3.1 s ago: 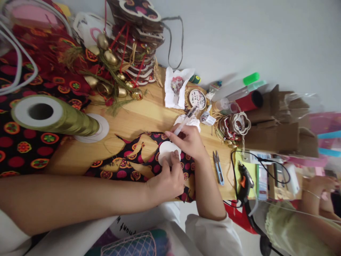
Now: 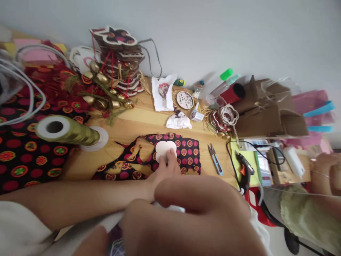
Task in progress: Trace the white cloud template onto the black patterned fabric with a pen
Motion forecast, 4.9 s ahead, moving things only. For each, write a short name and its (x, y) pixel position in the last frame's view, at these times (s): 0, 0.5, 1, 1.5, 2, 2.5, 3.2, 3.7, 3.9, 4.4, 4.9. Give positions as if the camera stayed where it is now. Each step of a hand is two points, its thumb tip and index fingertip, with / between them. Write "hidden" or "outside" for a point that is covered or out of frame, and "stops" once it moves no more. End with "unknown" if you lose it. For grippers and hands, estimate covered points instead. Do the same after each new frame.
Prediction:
translucent white pen: hidden hidden (257, 185) (187, 126) (187, 126) (186, 127) (184, 127) (177, 121) (172, 120) stops

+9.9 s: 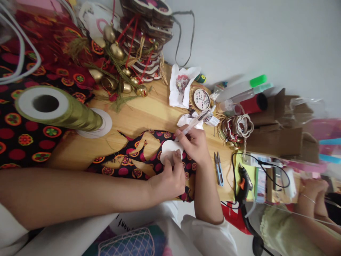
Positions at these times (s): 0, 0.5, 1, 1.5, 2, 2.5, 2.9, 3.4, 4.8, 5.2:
right hand: (177, 130)/(180, 142) (175, 131)/(178, 142) (173, 133)/(171, 139) (176, 130)/(180, 142) (172, 133)/(173, 142) (175, 131)/(175, 140) (176, 130)/(179, 142) (176, 130)/(179, 142) (175, 132)/(175, 140) (175, 131)/(174, 140)

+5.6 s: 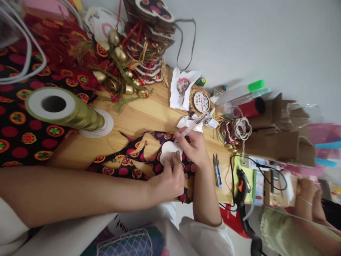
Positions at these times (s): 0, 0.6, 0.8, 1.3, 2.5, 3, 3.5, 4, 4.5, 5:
translucent white pen: (192, 127) (188, 129) (187, 129) (185, 130) (185, 129) (184, 129) (182, 129) (183, 128) (183, 129) (186, 126)
right hand: (176, 133)/(179, 144) (170, 136)/(168, 139) (169, 137)/(166, 140) (166, 140)/(164, 141) (167, 137)/(165, 141) (166, 137)/(165, 140) (166, 136)/(165, 141) (165, 137)/(164, 141) (165, 138)/(164, 141) (167, 135)/(166, 140)

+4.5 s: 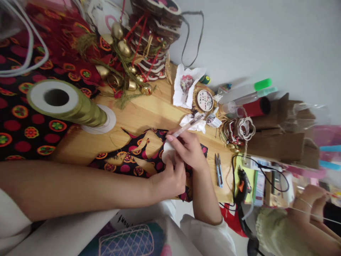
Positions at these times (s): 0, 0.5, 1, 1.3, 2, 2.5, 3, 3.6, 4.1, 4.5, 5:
translucent white pen: (186, 127) (189, 125) (192, 126) (194, 125) (197, 125) (196, 124) (197, 124) (196, 124) stops
right hand: (168, 136)/(166, 139) (170, 133)/(169, 138) (173, 131)/(173, 138) (174, 131)/(173, 136) (181, 130)/(181, 140) (180, 130)/(182, 140) (180, 129)/(181, 140) (181, 129)/(180, 139) (181, 130)/(181, 141) (180, 130)/(181, 140) (176, 131)/(174, 137)

